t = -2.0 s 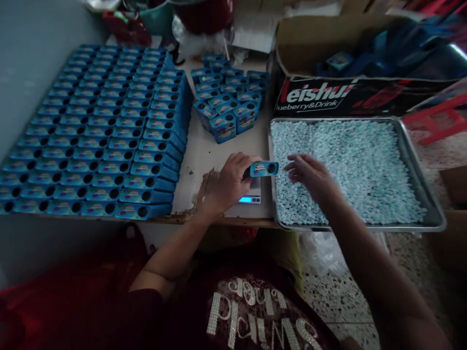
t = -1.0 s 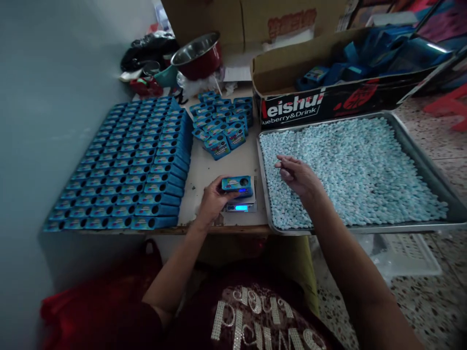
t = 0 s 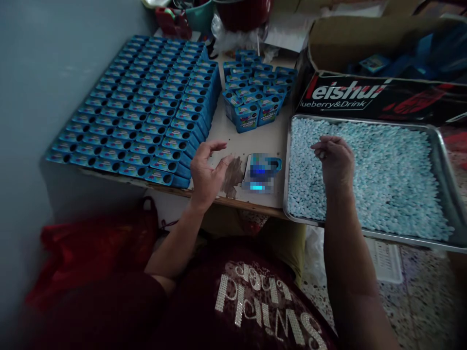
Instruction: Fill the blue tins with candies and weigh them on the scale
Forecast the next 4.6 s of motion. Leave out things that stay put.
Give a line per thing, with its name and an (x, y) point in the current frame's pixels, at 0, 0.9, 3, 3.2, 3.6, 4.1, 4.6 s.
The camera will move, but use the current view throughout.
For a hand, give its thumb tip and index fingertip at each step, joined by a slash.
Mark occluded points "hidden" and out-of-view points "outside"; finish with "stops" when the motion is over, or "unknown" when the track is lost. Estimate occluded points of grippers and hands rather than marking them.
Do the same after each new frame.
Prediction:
blue candy tin: (265, 166) (264, 167) (206, 45) (206, 49) hidden hidden hidden
blue candy tin: (247, 117) (247, 117) (245, 120) (255, 129) (264, 169) stops
left hand: (230, 155)/(226, 145) (265, 176)/(263, 155) (214, 54)/(211, 46) (191, 68)/(193, 56) (179, 148)/(194, 135) (200, 178)/(217, 167) (225, 173)/(236, 155)
right hand: (327, 142)/(321, 141) (303, 150)/(305, 152) (255, 120)/(256, 125) (262, 137)/(264, 142) (270, 174)/(269, 173) (315, 190)/(317, 174) (320, 182)/(326, 177)

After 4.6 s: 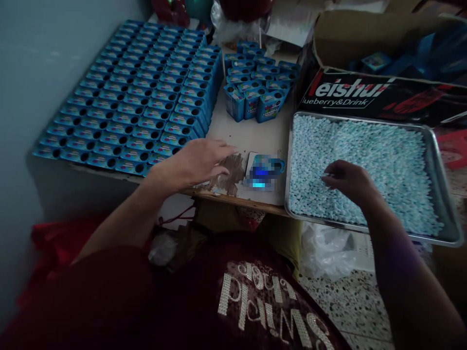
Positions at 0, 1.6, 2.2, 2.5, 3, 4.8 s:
blue candy tin: (269, 167) (318, 151) (265, 154) (267, 158) (266, 159) (220, 37)
left hand: (228, 170)/(239, 152) (311, 149)/(324, 149) (271, 163)/(262, 148) (262, 166)/(256, 143) (236, 168)/(227, 143) (226, 41)/(227, 38)
right hand: (321, 180)/(327, 176) (323, 149)/(322, 149) (314, 156)/(316, 153) (308, 167)/(305, 151) (308, 162)/(307, 144) (315, 150)/(321, 139)

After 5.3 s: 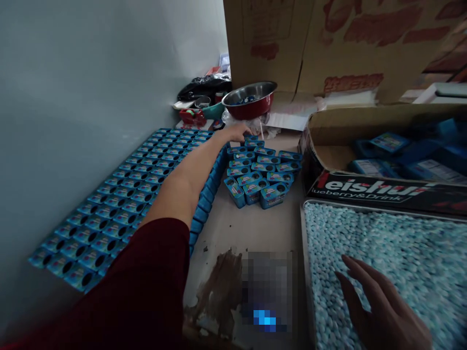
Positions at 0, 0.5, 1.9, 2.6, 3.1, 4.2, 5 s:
blue candy tin: (252, 141) (251, 178) (258, 303) (264, 284) (351, 296) (304, 269) (268, 312)
left hand: (246, 142)/(253, 133) (239, 181)/(250, 171) (202, 308)/(213, 286) (254, 288)/(249, 251) (332, 279)/(352, 284) (296, 273)/(280, 243) (218, 303)/(211, 268)

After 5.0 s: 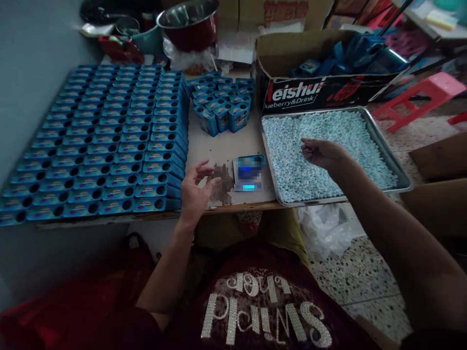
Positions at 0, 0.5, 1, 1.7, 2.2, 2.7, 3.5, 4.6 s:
blue candy tin: (250, 165) (250, 165) (250, 165) (277, 149) (279, 138) (249, 162) (248, 163) (266, 151)
left hand: (220, 177)/(208, 160) (223, 178)/(212, 161) (233, 176)/(221, 158) (267, 147)/(277, 146) (271, 144)/(268, 133) (252, 170)/(244, 158) (217, 163)/(212, 156) (261, 152)/(267, 148)
right hand: (302, 146)/(304, 140) (279, 145)/(275, 144) (280, 136)/(279, 131) (290, 136)/(290, 139) (287, 144)/(283, 142) (270, 145)/(271, 146) (281, 144)/(282, 138) (284, 138)/(285, 144)

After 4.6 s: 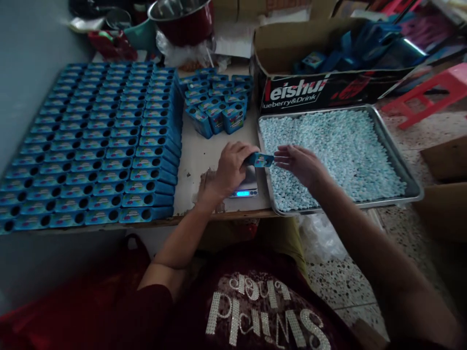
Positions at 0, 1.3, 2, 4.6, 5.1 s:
blue candy tin: (259, 159) (256, 151) (242, 171) (168, 6) hidden
left hand: (254, 159)/(262, 154) (251, 155)/(248, 145) (228, 177)/(215, 159) (170, 30)/(170, 6) unknown
right hand: (281, 144)/(282, 149) (274, 151)/(278, 148) (271, 157)/(267, 153) (297, 147)/(303, 132) unknown

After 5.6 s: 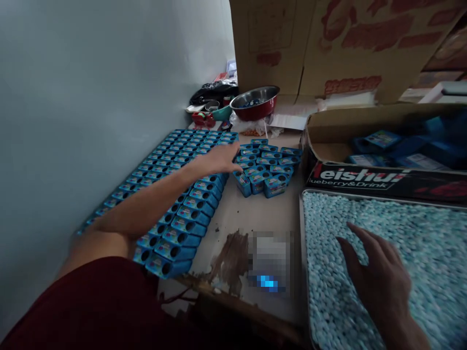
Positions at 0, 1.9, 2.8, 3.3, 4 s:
blue candy tin: (242, 183) (242, 183) (302, 237) (312, 233) (267, 236)
left hand: (243, 172)/(238, 152) (234, 267)/(236, 242) (294, 246)/(314, 250) (316, 237)/(336, 245) (267, 259)/(261, 238)
right hand: (341, 237)/(344, 222) (373, 273)/(375, 272) (334, 242)/(326, 247) (346, 242)/(348, 249) (353, 244)/(348, 243)

